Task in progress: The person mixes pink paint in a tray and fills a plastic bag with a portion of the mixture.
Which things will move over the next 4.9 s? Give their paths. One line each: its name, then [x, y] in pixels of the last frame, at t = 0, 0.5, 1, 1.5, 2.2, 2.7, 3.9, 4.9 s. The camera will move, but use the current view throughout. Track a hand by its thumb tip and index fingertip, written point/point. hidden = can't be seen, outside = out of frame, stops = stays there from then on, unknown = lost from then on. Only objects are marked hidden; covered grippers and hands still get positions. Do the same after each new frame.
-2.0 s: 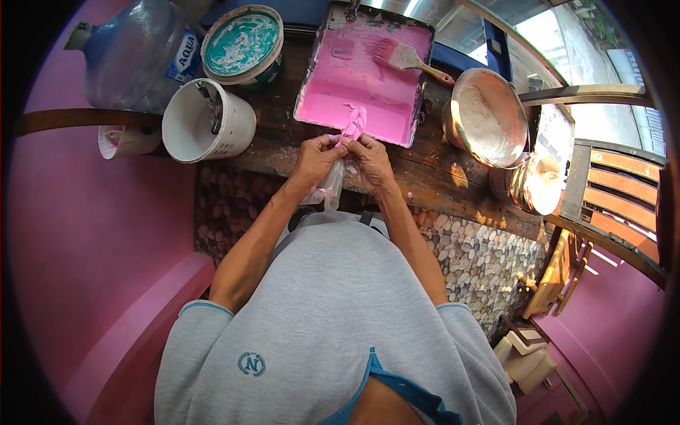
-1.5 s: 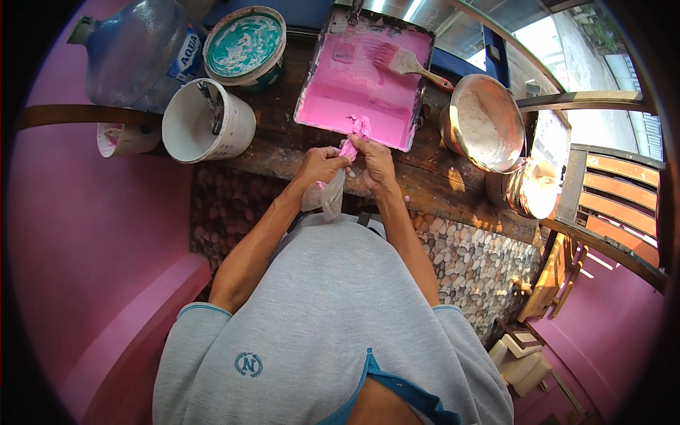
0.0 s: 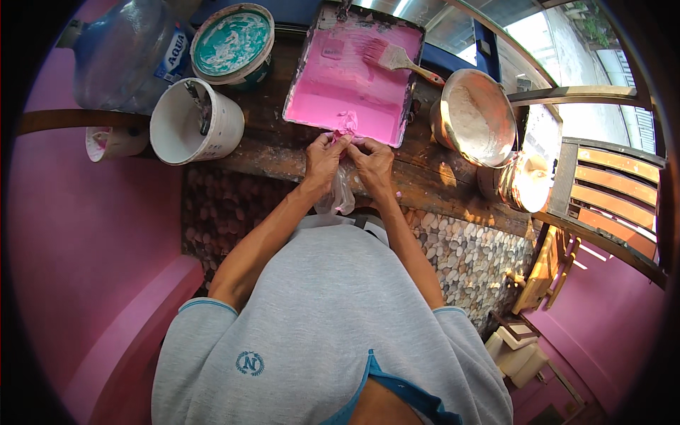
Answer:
clear plastic bag with pink paint: [342, 157] [342, 159] [348, 160] [354, 160] [373, 148] [410, 151] [416, 141] [375, 149]
left hand: [346, 137]/[345, 135] [349, 145]/[351, 144] [350, 136]/[355, 138] [355, 142]/[359, 147] [361, 143]/[360, 147] [386, 152]/[380, 152] [389, 153]/[384, 152] [362, 147]/[359, 146]
right hand: [350, 144]/[352, 143] [356, 130]/[349, 130] [354, 125]/[350, 126] [358, 125]/[348, 129] [360, 117]/[358, 130] [381, 122]/[390, 130] [374, 109]/[380, 115] [372, 129]/[378, 128]

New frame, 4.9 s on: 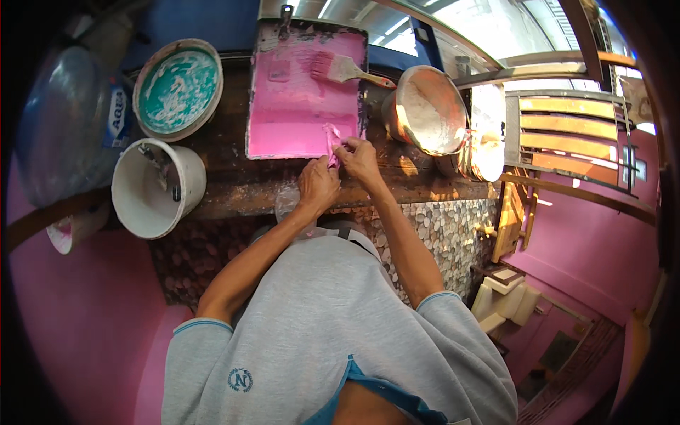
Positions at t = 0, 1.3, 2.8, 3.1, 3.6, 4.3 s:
clear plastic bag with pink paint: [330, 155] [367, 170] [484, 101] stops
putty knife with black handle: [284, 37] [284, 37] [284, 37] [284, 37] [278, 40] [290, 54]
left hand: [331, 167]/[326, 165] [379, 164]/[381, 172] [254, 263]/[264, 277] [243, 182]/[291, 160] [284, 37]/[274, 46] [304, 44]/[290, 44]
right hand: [335, 147]/[339, 143] [369, 138]/[369, 133] [540, 113]/[530, 105] [456, 104]/[419, 106] [398, 175]/[396, 175] [361, 172]/[362, 166]

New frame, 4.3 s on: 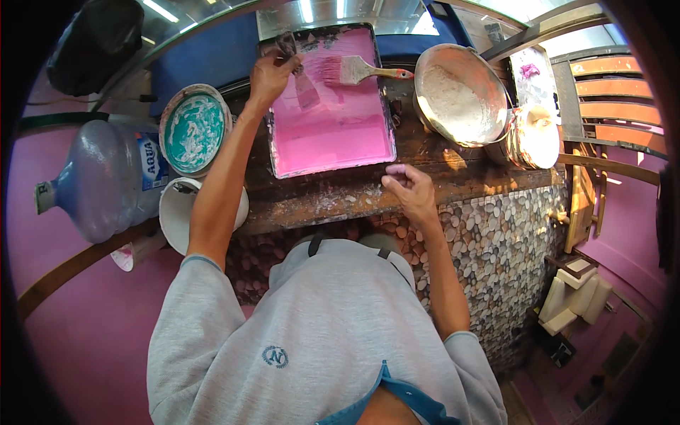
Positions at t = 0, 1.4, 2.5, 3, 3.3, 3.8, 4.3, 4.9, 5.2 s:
putty knife with black handle: [296, 68] [359, 134] [303, 149] [308, 155] [365, 138] [388, 135] [389, 136] [383, 138] [372, 138]
left hand: [300, 57]/[290, 60] [259, 281]/[260, 284] [263, 278]/[266, 287] [263, 277]/[266, 284] [265, 276]/[266, 282] [266, 274]/[266, 279] [267, 278]/[268, 279] [264, 257]/[266, 256] [260, 274]/[261, 278]
right hand: [386, 178]/[388, 171] [342, 144]/[349, 141] [293, 159]/[292, 152] [299, 164]/[300, 157] [353, 144]/[362, 144] [380, 141]/[388, 141] [378, 142]/[386, 141] [371, 143]/[379, 143] [359, 145]/[366, 145]

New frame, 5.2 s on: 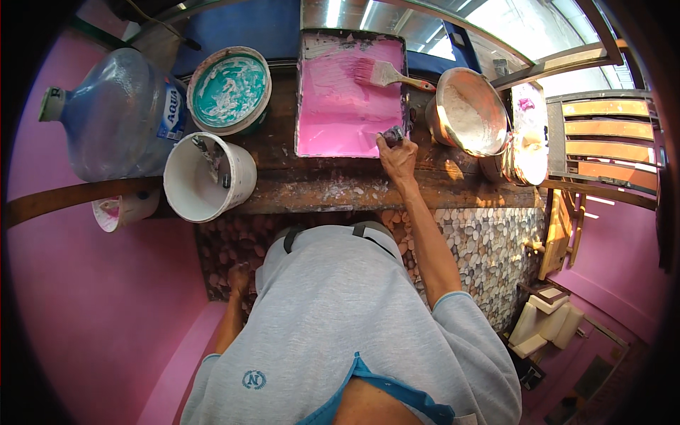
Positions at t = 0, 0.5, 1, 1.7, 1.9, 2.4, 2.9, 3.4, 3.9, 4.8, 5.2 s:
putty knife with black handle: [389, 137] [380, 143] [404, 146] [416, 143] [419, 141] [404, 139] [367, 154] [346, 166] [371, 157] [399, 147] [411, 138]
left hand: [247, 263]/[246, 268] [287, 159]/[286, 154] [304, 90]/[311, 94] [305, 112]/[316, 111] [305, 111]/[316, 111] [304, 115]/[315, 115] [305, 115]/[315, 115] [303, 117]/[313, 117] [304, 116]/[315, 115] [305, 111]/[315, 111] [303, 107]/[311, 109]
right hand: [380, 139]/[386, 141] [375, 142]/[380, 143] [399, 145]/[401, 145] [410, 141]/[414, 137] [412, 138]/[416, 136] [401, 139]/[405, 139] [362, 155]/[368, 148] [342, 169]/[346, 160] [367, 157]/[372, 151] [395, 146]/[400, 143] [404, 138]/[408, 140]

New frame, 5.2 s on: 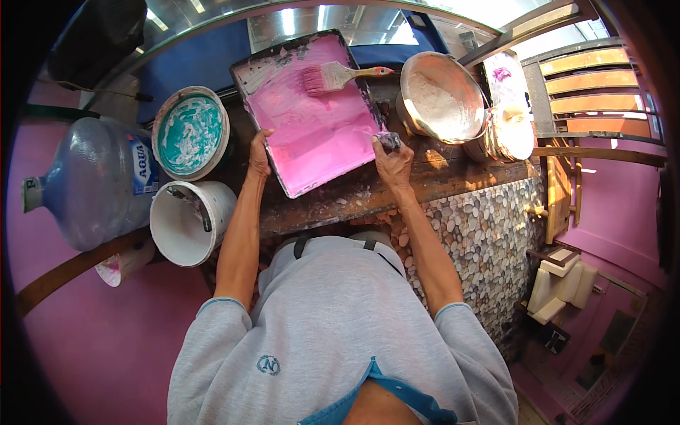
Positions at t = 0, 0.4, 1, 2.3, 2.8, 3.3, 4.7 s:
putty knife with black handle: [382, 139] [388, 135] [388, 141] [314, 165] [354, 157] [387, 161] [405, 183]
left hand: [269, 129]/[278, 128] [270, 129]/[279, 127] [270, 128]/[279, 125] [273, 128]/[279, 127] [273, 122]/[283, 120] [273, 116]/[282, 115] [258, 109]/[261, 113]
right hand: [375, 141]/[380, 141] [381, 135]/[386, 134] [381, 140]/[385, 137] [307, 168]/[312, 161] [348, 158]/[354, 152] [383, 163]/[388, 157] [408, 193]/[408, 183]

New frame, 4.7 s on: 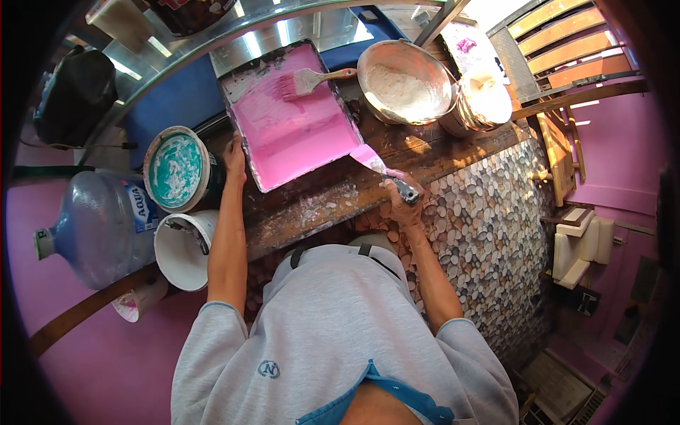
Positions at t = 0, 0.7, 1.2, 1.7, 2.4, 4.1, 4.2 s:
putty knife with black handle: [386, 173] [444, 183] [511, 68] [452, 32] [440, 31] stops
black tray of pink paint: [291, 116] [290, 114] [290, 114] [290, 114] [290, 114] [281, 135] [281, 137]
left hand: [238, 134]/[243, 136] [259, 222]/[261, 218] [288, 249]/[292, 255] [329, 295]/[334, 299] [267, 206]/[271, 206] [231, 150]/[240, 147] [230, 151]/[239, 148]
right hand: [390, 182]/[389, 172] [460, 192]/[450, 188] [501, 66]/[503, 63] [452, 32]/[454, 34] [447, 35]/[448, 32] [391, 191]/[394, 191] [395, 199]/[397, 200]

